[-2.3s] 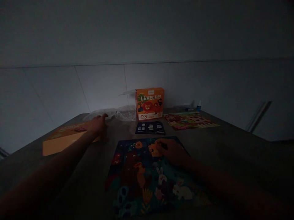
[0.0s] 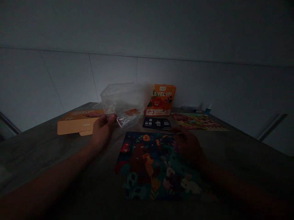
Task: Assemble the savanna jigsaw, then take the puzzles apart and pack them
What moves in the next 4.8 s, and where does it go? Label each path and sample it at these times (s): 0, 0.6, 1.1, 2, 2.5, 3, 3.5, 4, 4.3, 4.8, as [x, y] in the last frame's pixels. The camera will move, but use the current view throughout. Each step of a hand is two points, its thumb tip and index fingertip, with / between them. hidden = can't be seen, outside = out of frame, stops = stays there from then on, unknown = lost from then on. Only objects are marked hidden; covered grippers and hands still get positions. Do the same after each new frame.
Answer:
clear plastic bag: [125, 104] [124, 115] [125, 115] stops
dark forest animal jigsaw: [160, 164] [161, 165] [171, 176] [164, 181] stops
stack of dark puzzle pieces: hidden hidden hidden [130, 143] [133, 140] [131, 139] [129, 132] [132, 133] [138, 138] [140, 138]
left hand: [117, 116]/[116, 118] [120, 127]/[119, 126] unknown
right hand: [174, 135]/[170, 131] [162, 150]/[161, 136] [178, 164]/[166, 143] [142, 142]/[143, 140] [144, 142]/[141, 138] [145, 141]/[144, 138] [145, 140]/[145, 136] [148, 141]/[145, 136] [145, 140]/[144, 138] [151, 142]/[146, 137]

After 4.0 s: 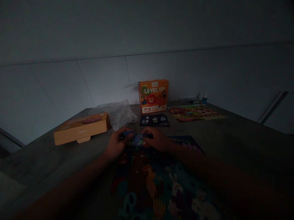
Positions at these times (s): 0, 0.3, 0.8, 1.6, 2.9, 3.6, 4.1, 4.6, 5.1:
stack of dark puzzle pieces: [127, 134] [133, 138] [135, 138] [135, 138] [135, 136] [136, 136] [130, 138] [131, 143] [134, 142]
left hand: [132, 134]/[131, 134] [131, 133]/[133, 134] [135, 139]/[137, 140] [135, 139]/[140, 138] [135, 137]/[132, 138] [135, 139]/[136, 136] [131, 141]/[132, 138] [132, 151]/[122, 150] [132, 149]/[126, 147]
right hand: [144, 139]/[141, 136] [141, 139]/[140, 138] [146, 141]/[142, 137] [141, 139]/[140, 136] [143, 140]/[147, 142] [141, 140]/[145, 141] [142, 144]/[137, 139] [161, 153]/[160, 141] [158, 158]/[157, 142]

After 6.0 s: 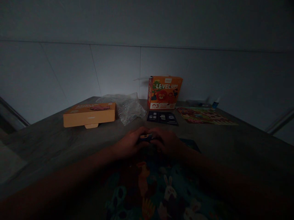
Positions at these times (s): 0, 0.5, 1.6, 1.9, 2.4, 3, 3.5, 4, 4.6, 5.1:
stack of dark puzzle pieces: [146, 137] [144, 136] [136, 129] [147, 134] [142, 139] [143, 139] [144, 135] [142, 132] [146, 136] [145, 135]
left hand: [148, 143]/[151, 136] [146, 140]/[142, 137] [141, 131]/[140, 131] [147, 133]/[147, 139] [150, 143]/[140, 136] [149, 147]/[140, 137] [146, 140]/[148, 133] [143, 137]/[144, 130] [145, 142]/[149, 134] [144, 142]/[149, 134]
right hand: [152, 140]/[148, 135] [151, 142]/[148, 131] [156, 133]/[156, 127] [151, 142]/[149, 131] [157, 135]/[151, 130] [153, 138]/[149, 135] [151, 139]/[149, 136] [152, 136]/[156, 138] [158, 124]/[160, 130] [152, 137]/[150, 137]

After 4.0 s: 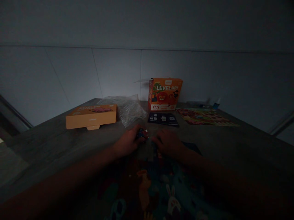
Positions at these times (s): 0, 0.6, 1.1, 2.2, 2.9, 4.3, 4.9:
dark forest animal jigsaw: [157, 185] [159, 175] [158, 175] [158, 175] [158, 175] [143, 178] [143, 176]
stack of dark puzzle pieces: [142, 133] [147, 138] [146, 137] [147, 136] [147, 139] [143, 134] [144, 133]
left hand: [144, 139]/[145, 132] [146, 144]/[149, 136] [145, 144]/[150, 136] [145, 140]/[147, 136] [150, 142]/[151, 137] [144, 138]/[145, 131] [144, 137]/[144, 131]
right hand: [153, 138]/[157, 139] [159, 126]/[161, 132] [152, 138]/[151, 138] [161, 153]/[162, 143] [175, 153]/[173, 138] [157, 143]/[158, 136] [157, 135]/[153, 130]

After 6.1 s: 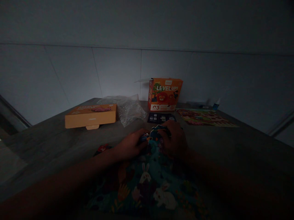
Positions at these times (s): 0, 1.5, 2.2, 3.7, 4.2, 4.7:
stack of dark puzzle pieces: [146, 138] [147, 138] [148, 136] [143, 126] [145, 134] [148, 141]
left hand: [146, 143]/[150, 137] [149, 145]/[151, 141] [148, 143]/[151, 138] [144, 127]/[141, 122] [148, 137]/[150, 129] [153, 149]/[154, 138]
right hand: [161, 130]/[160, 130] [159, 133]/[159, 134] [165, 129]/[163, 129] [151, 137]/[156, 139] [166, 133]/[160, 133] [154, 132]/[156, 137]

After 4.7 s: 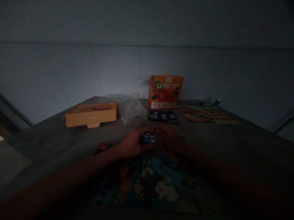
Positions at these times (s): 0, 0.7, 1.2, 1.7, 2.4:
stack of dark puzzle pieces: [148, 139] [148, 134] [148, 136] [148, 132] [147, 132]
left hand: [153, 147]/[154, 136] [153, 141]/[151, 134] [152, 143]/[151, 137] [152, 136]/[150, 133] [151, 136]/[150, 133]
right hand: [155, 130]/[156, 135] [161, 130]/[158, 125] [168, 151]/[171, 140] [164, 143]/[170, 137] [163, 163]/[164, 146]

